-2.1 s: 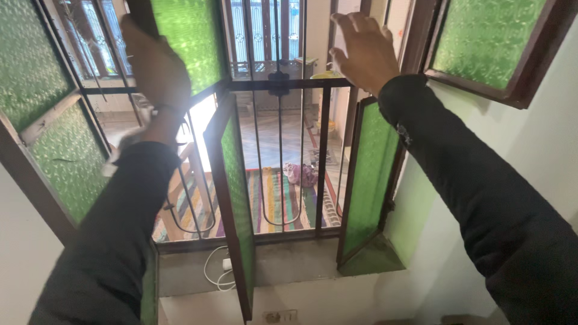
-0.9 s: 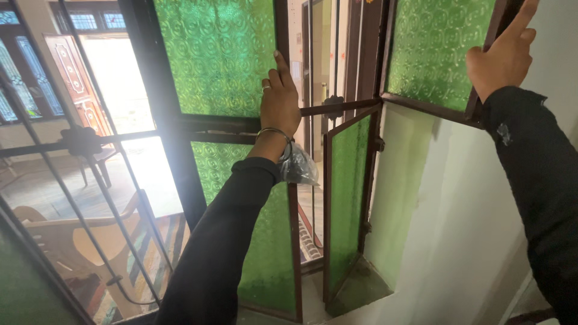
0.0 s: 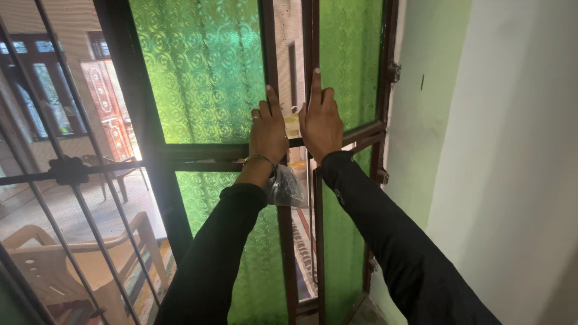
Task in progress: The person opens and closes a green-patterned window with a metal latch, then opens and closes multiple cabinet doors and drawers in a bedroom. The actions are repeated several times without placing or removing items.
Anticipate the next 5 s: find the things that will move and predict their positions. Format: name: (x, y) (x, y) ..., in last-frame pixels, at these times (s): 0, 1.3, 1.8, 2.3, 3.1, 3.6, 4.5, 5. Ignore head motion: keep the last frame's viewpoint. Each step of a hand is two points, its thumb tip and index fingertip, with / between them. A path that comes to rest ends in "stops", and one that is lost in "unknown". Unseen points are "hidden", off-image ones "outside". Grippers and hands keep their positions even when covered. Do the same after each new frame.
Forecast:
upper green glass shutter with latch: (203, 72) (202, 80) (198, 80) (199, 84) (196, 72) (183, 71) (190, 80) (180, 76)
upper green glass shutter: (348, 65) (350, 75) (348, 78) (347, 82) (347, 68) (328, 66) (329, 73) (327, 67)
lower green glass shutter: (253, 253) (242, 254) (240, 256) (239, 251) (244, 241) (233, 242) (235, 241) (232, 249)
small clear plastic bag: (285, 188) (265, 182) (257, 181) (260, 166) (273, 163) (257, 160) (261, 163) (256, 167)
left hand: (278, 132)/(265, 88) (273, 149)/(260, 132) (265, 148)/(266, 121) (254, 135)/(258, 133) (268, 140)/(269, 119) (251, 136)/(264, 117) (252, 133)/(263, 117) (253, 142)/(257, 120)
right hand: (304, 108)/(319, 71) (305, 112)/(321, 75) (303, 112)/(320, 75) (303, 112)/(320, 75) (295, 111)/(312, 77) (275, 116)/(280, 81) (279, 127)/(278, 92) (278, 139)/(279, 91)

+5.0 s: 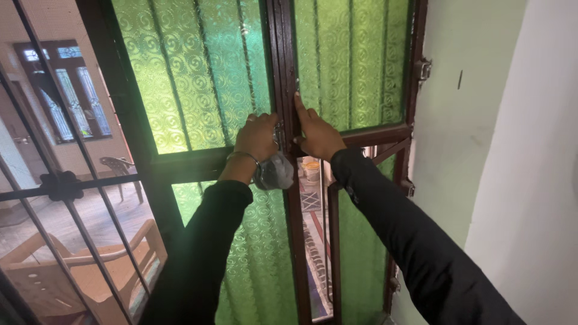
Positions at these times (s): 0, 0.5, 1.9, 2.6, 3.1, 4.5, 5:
upper green glass shutter with latch: (197, 77) (210, 79) (187, 77) (203, 77) (202, 85) (197, 93) (196, 91)
upper green glass shutter: (352, 65) (359, 70) (347, 70) (356, 69) (350, 79) (352, 88) (347, 87)
lower green glass shutter: (248, 257) (249, 260) (240, 244) (251, 245) (250, 244) (249, 235) (249, 235)
lower green glass shutter: (363, 246) (363, 246) (363, 246) (363, 246) (357, 236) (350, 221) (350, 219)
left hand: (271, 146)/(275, 123) (291, 147)/(284, 127) (277, 140)/(268, 125) (291, 155)/(279, 114) (287, 162)/(275, 118) (284, 148)/(274, 122) (277, 141)/(275, 119)
right hand: (297, 142)/(299, 92) (306, 132)/(316, 97) (287, 141)/(295, 108) (308, 144)/(311, 131) (320, 144)/(313, 133) (295, 152)/(291, 137) (275, 163)/(285, 133)

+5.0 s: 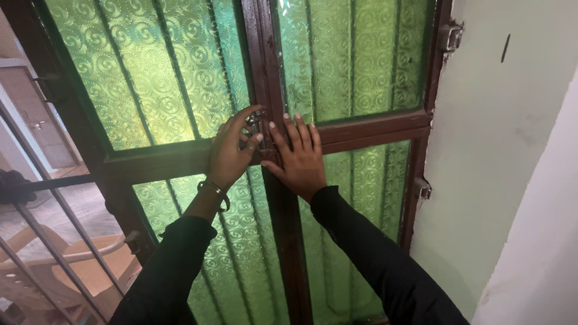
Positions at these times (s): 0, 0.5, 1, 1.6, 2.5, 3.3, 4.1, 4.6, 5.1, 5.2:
upper green glass shutter with latch: (158, 74) (159, 81) (154, 75) (150, 74) (201, 91) stops
lower green glass shutter: (359, 233) (359, 239) (357, 242) (359, 244) (363, 262) stops
left hand: (263, 137)/(259, 107) (257, 127)/(258, 106) (268, 130)/(253, 115) (270, 134)/(263, 128) outside/(164, 313) outside outside outside outside outside
right hand: (262, 164)/(273, 125) (263, 163)/(272, 124) (263, 163)/(272, 124) (265, 165)/(272, 125) (215, 309)/(198, 285) outside outside outside outside outside

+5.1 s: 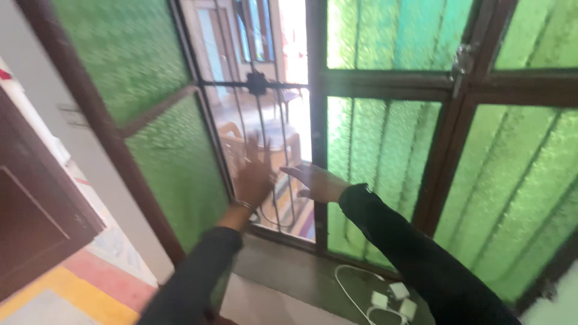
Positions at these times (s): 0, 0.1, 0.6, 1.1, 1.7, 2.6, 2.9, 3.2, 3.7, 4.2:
tall two-pane green glass shutter: (158, 113) (158, 113) (175, 113) (225, 101) (274, 79) (279, 79) (280, 78) (287, 78) (293, 77) (287, 79)
left hand: (269, 169)/(267, 140) (230, 132)/(223, 109) (129, 102)/(100, 89) (236, 103)/(225, 89) (332, 72)/(321, 64) (316, 121)/(323, 81) (320, 128)/(329, 81) (331, 126)/(340, 80) (347, 122)/(349, 77) (337, 109)/(345, 78)
right hand: (301, 195)/(283, 167) (285, 187)/(263, 157) (272, 163)/(250, 131) (302, 136)/(291, 100) (342, 125)/(335, 95) (331, 114)/(340, 97) (337, 112)/(341, 71) (347, 111)/(352, 67) (351, 109)/(358, 64) (354, 111)/(357, 71)

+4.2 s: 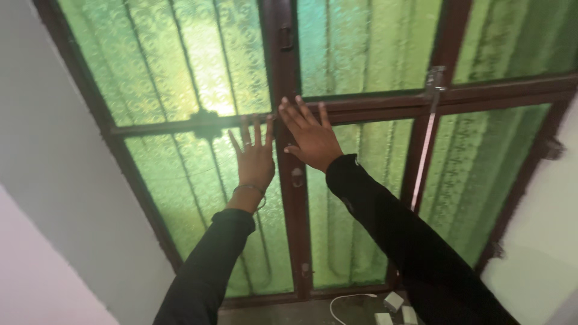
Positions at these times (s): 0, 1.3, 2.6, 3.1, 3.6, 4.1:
upper green glass shutter with latch: (368, 47) (372, 27) (365, 38) (369, 34) (364, 22) (366, 25)
left hand: (264, 152)/(267, 116) (392, 116)/(386, 66) (400, 118)/(396, 70) (397, 118)/(395, 70) (396, 117)/(404, 59) (401, 116)/(407, 57)
right hand: (287, 152)/(282, 107) (401, 98)/(408, 73) (409, 78)/(413, 71) (399, 94)/(402, 87) (426, 79)/(422, 59) (424, 99)/(424, 68)

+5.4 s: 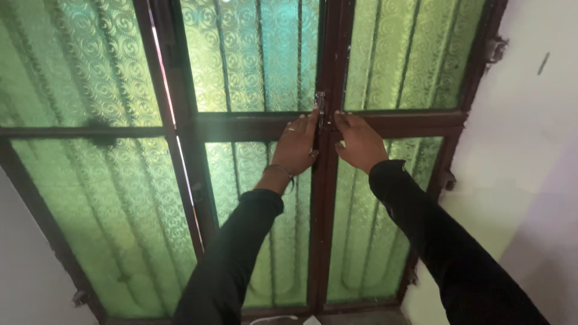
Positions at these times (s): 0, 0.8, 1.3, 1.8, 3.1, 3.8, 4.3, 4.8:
left hand: (317, 152)/(315, 105) (315, 196)/(303, 138) (428, 220)/(417, 129) outside unknown
right hand: (338, 147)/(339, 114) (365, 187)/(372, 122) (546, 224)/outside unknown

